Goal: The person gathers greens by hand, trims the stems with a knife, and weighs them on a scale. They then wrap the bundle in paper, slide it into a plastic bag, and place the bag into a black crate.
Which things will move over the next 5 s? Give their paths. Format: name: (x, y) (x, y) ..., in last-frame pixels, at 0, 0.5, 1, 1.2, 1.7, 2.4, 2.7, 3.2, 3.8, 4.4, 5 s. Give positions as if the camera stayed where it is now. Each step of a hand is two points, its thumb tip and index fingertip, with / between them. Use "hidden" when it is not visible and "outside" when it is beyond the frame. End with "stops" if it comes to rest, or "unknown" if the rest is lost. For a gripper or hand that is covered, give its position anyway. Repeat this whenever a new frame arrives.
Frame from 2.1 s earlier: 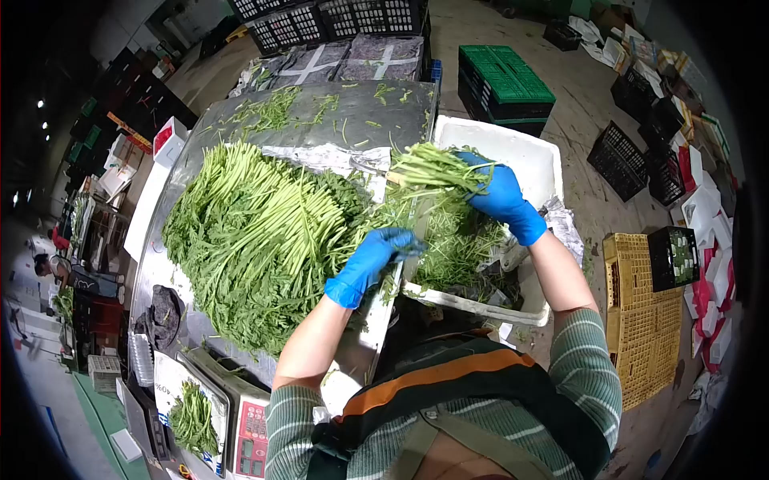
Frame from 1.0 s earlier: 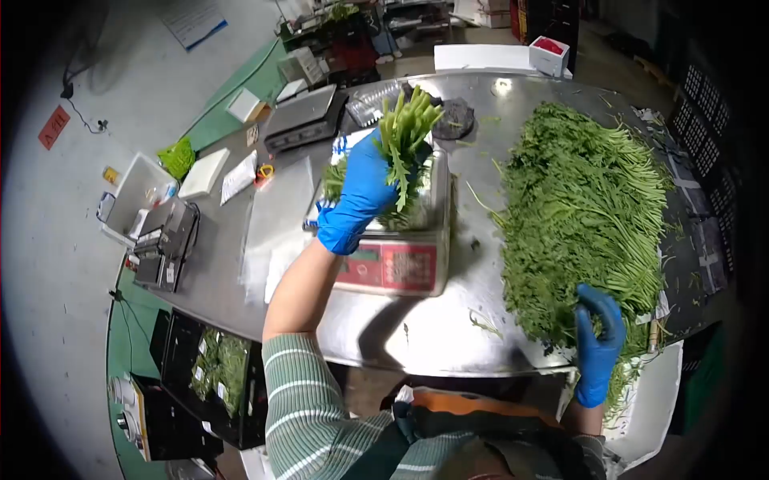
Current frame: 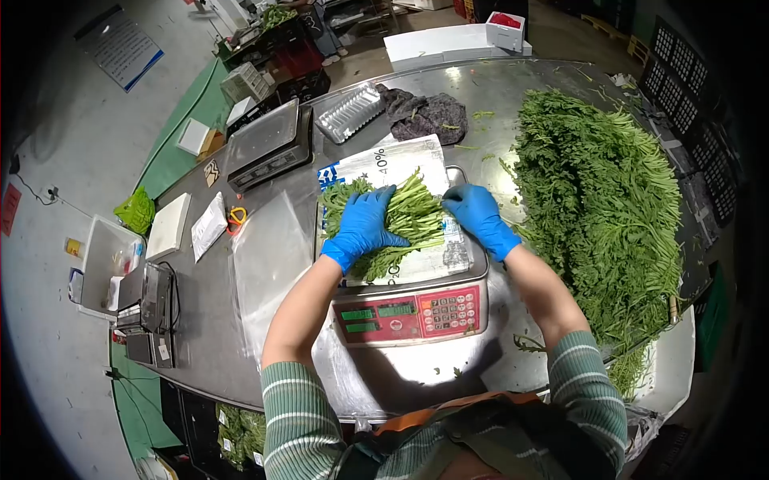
bunch of trimmed greens: (394, 218) (377, 232) (377, 238) (383, 234) hidden hidden hidden hidden hidden hidden hidden
white printed wrapping sheet: (390, 204) (387, 223) (376, 234) (381, 215) (399, 246) (421, 253) (383, 299) (192, 384) (210, 405) (242, 424) (273, 416)
clear plastic bag: (270, 270) (270, 270) (270, 270) (270, 270) (270, 270) (270, 270) (270, 270) (276, 302) (288, 310) (290, 314) (280, 332)
left hand: (406, 245)/(391, 183) (360, 175)/(333, 130) (397, 183)/(372, 147) (406, 211)/(381, 190) (419, 271)/(423, 217) (428, 285)/(408, 248) (397, 321)/(393, 282) (206, 400)/(185, 386) (226, 424)/(206, 409) (260, 446)/(235, 431) (290, 443)/(268, 422)
right hand: (444, 204)/(446, 193) (692, 292)/(689, 310) (409, 282)/(409, 266) (420, 274)/(425, 266) (421, 264)/(418, 229) (426, 281)/(420, 237) (429, 269)/(423, 248) (265, 344)/(272, 334) (299, 372)/(303, 364) (304, 372)/(306, 365) (267, 381)/(268, 373)

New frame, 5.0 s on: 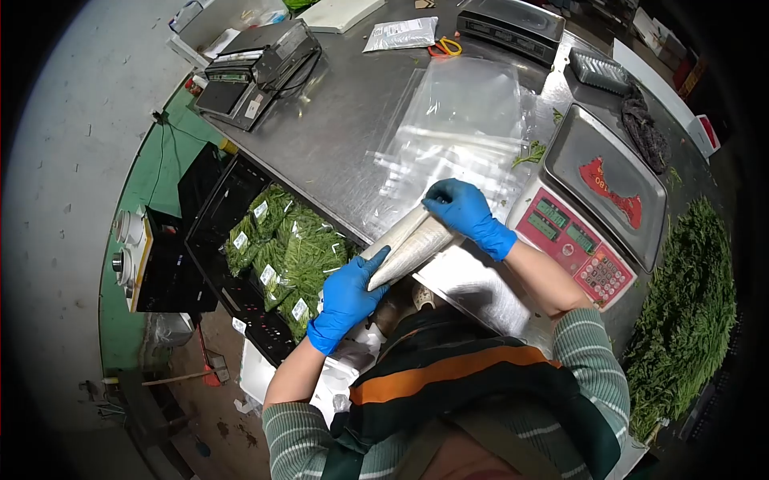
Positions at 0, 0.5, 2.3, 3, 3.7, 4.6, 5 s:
bunch of trimmed greens: hidden hidden (424, 188) (411, 189) (412, 201) (406, 207) (373, 205)
white printed wrapping sheet: (406, 246) (414, 207) (528, 39) (620, 136) stops
clear plastic bag: (447, 168) (439, 173) (418, 185) (411, 199) (412, 211) (397, 204) (333, 213)
left hand: (385, 289)/(386, 249) (387, 251)/(377, 229) (367, 127)/(395, 93) (443, 266)/(448, 217) (411, 280)/(431, 263) (380, 231)/(375, 251) (397, 239)/(356, 206)
right hand: (428, 203)/(431, 196) (376, 253)/(374, 231) unknown

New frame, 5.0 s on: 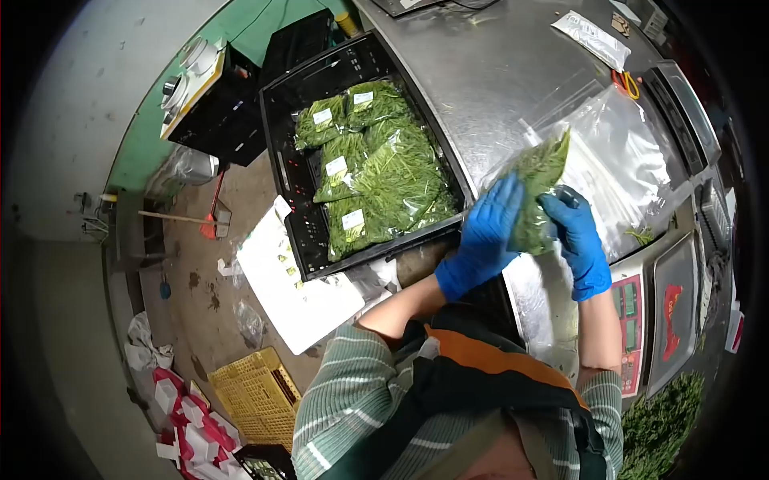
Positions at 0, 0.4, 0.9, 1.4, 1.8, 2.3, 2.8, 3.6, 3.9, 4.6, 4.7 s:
bunch of trimmed greens: (535, 192) (362, 177) (401, 168) hidden hidden hidden hidden hidden hidden hidden hidden
white printed wrapping sheet: (711, 301) (711, 301) (714, 274) (690, 297) (686, 324) stops
clear plastic bag: (535, 192) (340, 174) (370, 160) (362, 120) stops
left hand: (530, 236)/(524, 182) (337, 199)/(344, 189) (392, 171)/(399, 163) (668, 182)/(674, 171) (664, 319)/(674, 319) outside outside outside outside outside unknown
right hand: (544, 199)/(539, 194) (596, 247)/(585, 241) (699, 287)/(704, 278) (675, 355)/(676, 350) (637, 437)/(651, 428) outside outside outside outside outside outside

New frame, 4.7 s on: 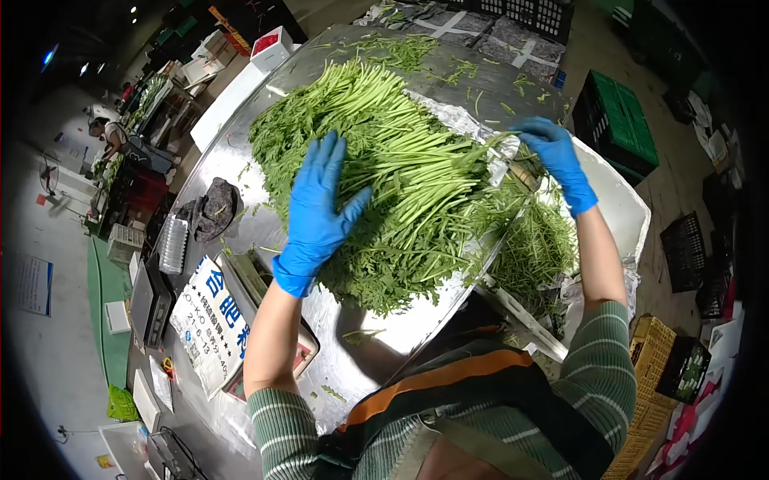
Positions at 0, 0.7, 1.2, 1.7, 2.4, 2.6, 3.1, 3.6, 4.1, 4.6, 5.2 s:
bunch of leafy greens: hidden (384, 196) (394, 189) (412, 201) (388, 160) (384, 155) (393, 177) (357, 264) (210, 317) (215, 266) (213, 271)
left hand: (367, 192)/(342, 140) (420, 209)/(391, 152) (419, 200)/(395, 139) (414, 206)/(422, 180) (399, 180)/(381, 151) (395, 178)/(382, 152) (408, 195)/(382, 138) (353, 237)/(343, 208) (146, 323)/(145, 300) (180, 253)/(178, 241) (210, 246)/(194, 229)
right hand: (521, 144)/(516, 135) (437, 194)/(416, 170) (446, 169)/(433, 160) (425, 156)/(408, 134) (526, 128)/(520, 113) (437, 199)/(425, 191) (420, 171)/(414, 152) (371, 153)/(364, 128) (372, 151)/(365, 127) (275, 288)/(275, 259) (249, 307)/(234, 237)

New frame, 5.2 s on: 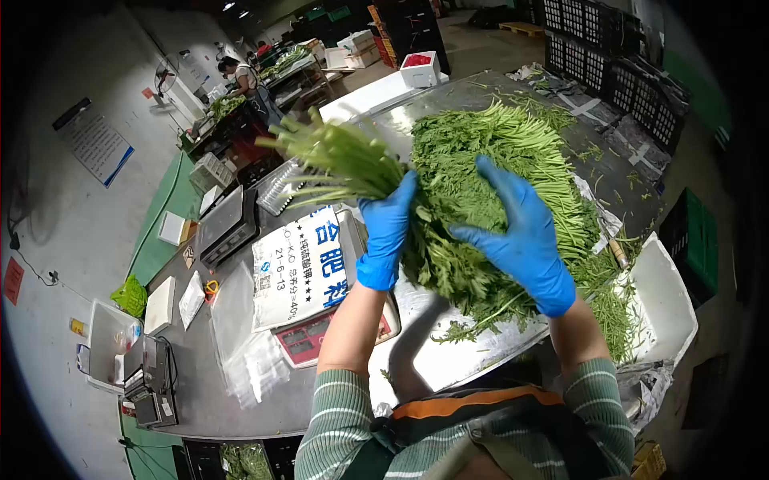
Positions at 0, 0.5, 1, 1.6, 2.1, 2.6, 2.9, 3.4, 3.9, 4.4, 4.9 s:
wooden-handled knife: (614, 244) (614, 244) (614, 244) (614, 244) (613, 238) (648, 278) (649, 281) (654, 322) (619, 310) (607, 244) (607, 244)
bunch of leafy greens: (399, 198) (544, 230) (466, 212) (489, 311) (578, 257) (634, 279) (639, 304) (613, 312) (631, 248) (641, 271) (631, 326)
left hand: (416, 175)/(399, 157) (511, 187)/(513, 166) (471, 220)/(475, 212) (480, 340)/(488, 310) (584, 260)/(592, 253) (641, 264)/(648, 268) (652, 289)/(653, 295) (633, 318)/(625, 314) (641, 267)/(644, 261) (657, 262)/(652, 247) (622, 334)/(620, 325)
right hand: (453, 228)/(477, 169) (549, 148)/(542, 141) (565, 249)/(568, 233) (524, 310)/(518, 304) (613, 242)/(613, 240) (646, 289)/(651, 278) (647, 306)/(658, 290) (652, 335)/(657, 330) (622, 313)/(625, 312) (630, 283)/(633, 254) (636, 339)/(636, 339)

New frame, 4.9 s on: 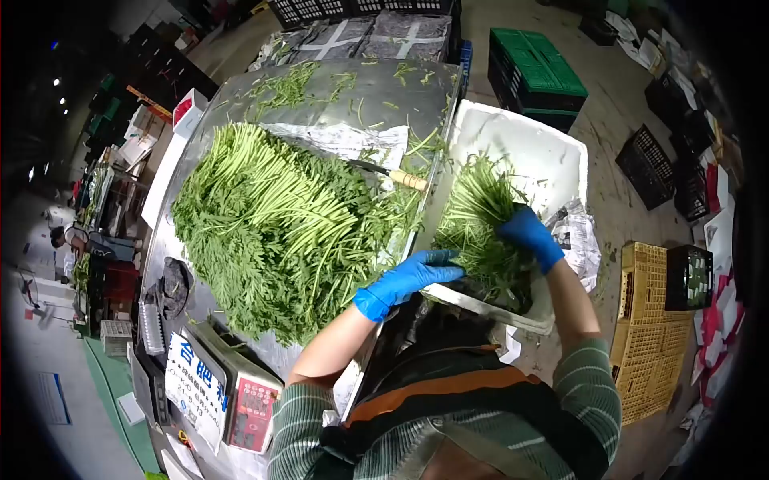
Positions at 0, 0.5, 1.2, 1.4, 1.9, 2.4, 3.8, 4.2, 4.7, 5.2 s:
bunch of leafy greens: (487, 222) (406, 252) (368, 293) (188, 351) (206, 395) (202, 407) stops
bunch of leafy greens: hidden hidden hidden hidden hidden (187, 177) (190, 166) (179, 181) (136, 217) (119, 304)
left hand: (455, 271)/(455, 252) (426, 254)/(425, 234) (371, 322)/(372, 287) (194, 371)/(182, 348) (199, 400)/(171, 382) (217, 239)/(201, 206) (210, 161)/(204, 151) (196, 177)/(185, 168) (134, 205)/(126, 205) (86, 318)/(85, 309)
right hand: (500, 235)/(502, 231) (438, 220)/(435, 186) (473, 198)/(473, 174) (443, 200)/(445, 177) (257, 183)/(244, 179) (221, 159)/(209, 153) (200, 138)/(188, 126) (210, 171)/(211, 166) (203, 176)/(211, 164) (195, 164)/(199, 152)

